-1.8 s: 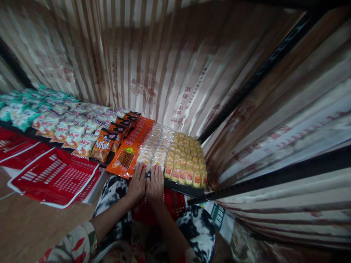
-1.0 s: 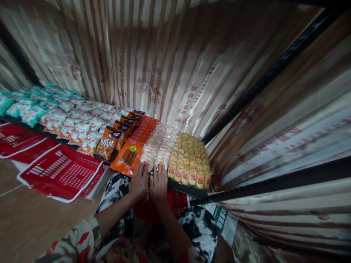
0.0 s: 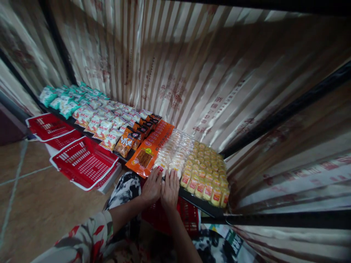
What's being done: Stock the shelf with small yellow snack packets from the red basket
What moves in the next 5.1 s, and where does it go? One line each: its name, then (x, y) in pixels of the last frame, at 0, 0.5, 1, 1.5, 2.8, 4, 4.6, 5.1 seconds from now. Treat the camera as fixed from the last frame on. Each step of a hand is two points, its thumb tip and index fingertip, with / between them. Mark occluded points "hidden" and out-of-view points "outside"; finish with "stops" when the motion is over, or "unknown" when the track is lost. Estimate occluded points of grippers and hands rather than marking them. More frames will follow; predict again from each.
left hand: (161, 182)/(162, 172) (161, 182)/(163, 171) (158, 178)/(161, 168) (119, 157)/(123, 147) (107, 142)/(110, 137) (107, 140)/(112, 136) (92, 146)/(99, 142) (62, 167)/(64, 169)
right hand: (163, 182)/(167, 170) (164, 181)/(169, 170) (158, 178)/(163, 168) (124, 163)/(128, 152) (106, 150)/(111, 142) (114, 155)/(119, 146) (96, 157)/(102, 150) (76, 166)/(84, 163)

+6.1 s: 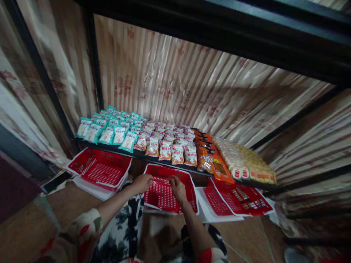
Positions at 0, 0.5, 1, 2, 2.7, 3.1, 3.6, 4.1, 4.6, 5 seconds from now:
left hand: (151, 181)/(153, 182) (154, 175)/(156, 177) (153, 170)/(154, 171) (173, 161)/(175, 156) (181, 156)/(175, 146) (181, 154)/(178, 146) (179, 158)/(179, 149) (176, 161)/(178, 154) (171, 162)/(171, 153) (171, 159)/(170, 150)
right hand: (173, 179)/(171, 177) (173, 178)/(170, 175) (179, 171)/(177, 166) (181, 161)/(180, 154) (190, 157)/(194, 151) (193, 156)/(196, 151) (191, 157)/(195, 151) (188, 160)/(190, 153) (187, 160)/(188, 153) (185, 159)/(188, 153)

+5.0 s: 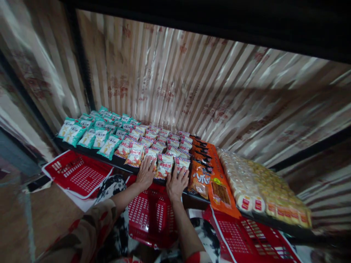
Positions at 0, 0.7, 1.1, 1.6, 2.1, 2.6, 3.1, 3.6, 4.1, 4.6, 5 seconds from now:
left hand: (154, 172)/(154, 160) (142, 170)/(143, 159) (141, 170)/(141, 160) (143, 164)/(148, 153) (140, 158)/(147, 148) (122, 166)/(127, 154) (108, 165)/(113, 154) (106, 162)/(111, 151) (103, 159)/(109, 150) (103, 151)/(106, 141) (109, 148)/(113, 141)
right hand: (171, 174)/(176, 166) (165, 175)/(168, 166) (160, 172)/(162, 164) (148, 162)/(146, 152) (143, 155)/(138, 143) (124, 162)/(121, 151) (111, 165)/(113, 156) (109, 161)/(109, 150) (109, 160)/(111, 151) (109, 153)/(110, 146) (108, 132)/(111, 128)

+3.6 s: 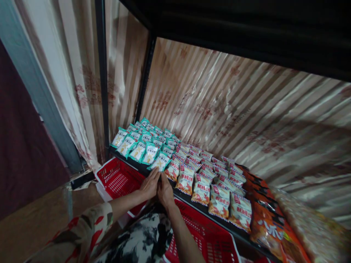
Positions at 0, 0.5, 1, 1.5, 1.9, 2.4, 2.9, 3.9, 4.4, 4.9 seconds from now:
left hand: (156, 184)/(161, 172) (153, 180)/(159, 170) (154, 172)/(159, 162) (161, 170)/(164, 162) (161, 170)/(164, 162) (161, 172)/(166, 163) (163, 172)/(168, 163) (159, 153)/(162, 145) (160, 135)/(159, 135) (155, 133)/(154, 131)
right hand: (161, 184)/(160, 171) (160, 183)/(160, 172) (163, 177)/(161, 167) (161, 153)/(162, 147) (155, 143)/(155, 140) (176, 151)/(180, 147) (178, 153)/(181, 150) (164, 158)/(165, 151) (161, 162)/(163, 155) (162, 163)/(164, 154)

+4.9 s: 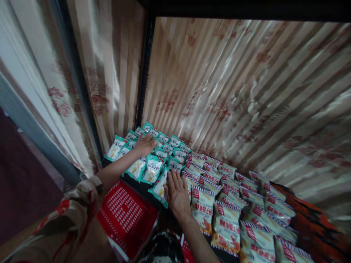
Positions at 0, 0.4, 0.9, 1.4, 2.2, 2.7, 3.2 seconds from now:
left hand: (156, 143)/(155, 140) (128, 165)/(129, 153) (139, 177)/(142, 163) (196, 179)/(195, 169) (197, 181)/(195, 172) unknown
right hand: (166, 185)/(168, 173) (165, 185)/(167, 174) (174, 184)/(176, 173) (194, 177)/(195, 167) (195, 180)/(196, 170) (201, 188)/(192, 177) (207, 184)/(193, 173)

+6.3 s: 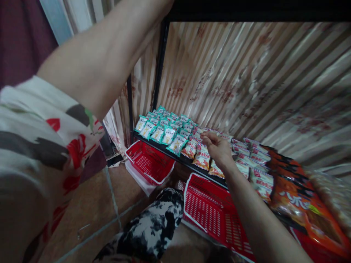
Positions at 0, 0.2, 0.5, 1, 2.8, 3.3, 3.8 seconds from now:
smartphone in a white case: hidden outside (176, 134) (183, 187) (139, 188) (142, 186) (141, 185)
right hand: (202, 137)/(200, 135) (195, 136)/(192, 135) (207, 144)/(187, 138) (209, 176)/(181, 164) (156, 171)/(141, 178) (158, 176)/(147, 181) (155, 174)/(147, 179)

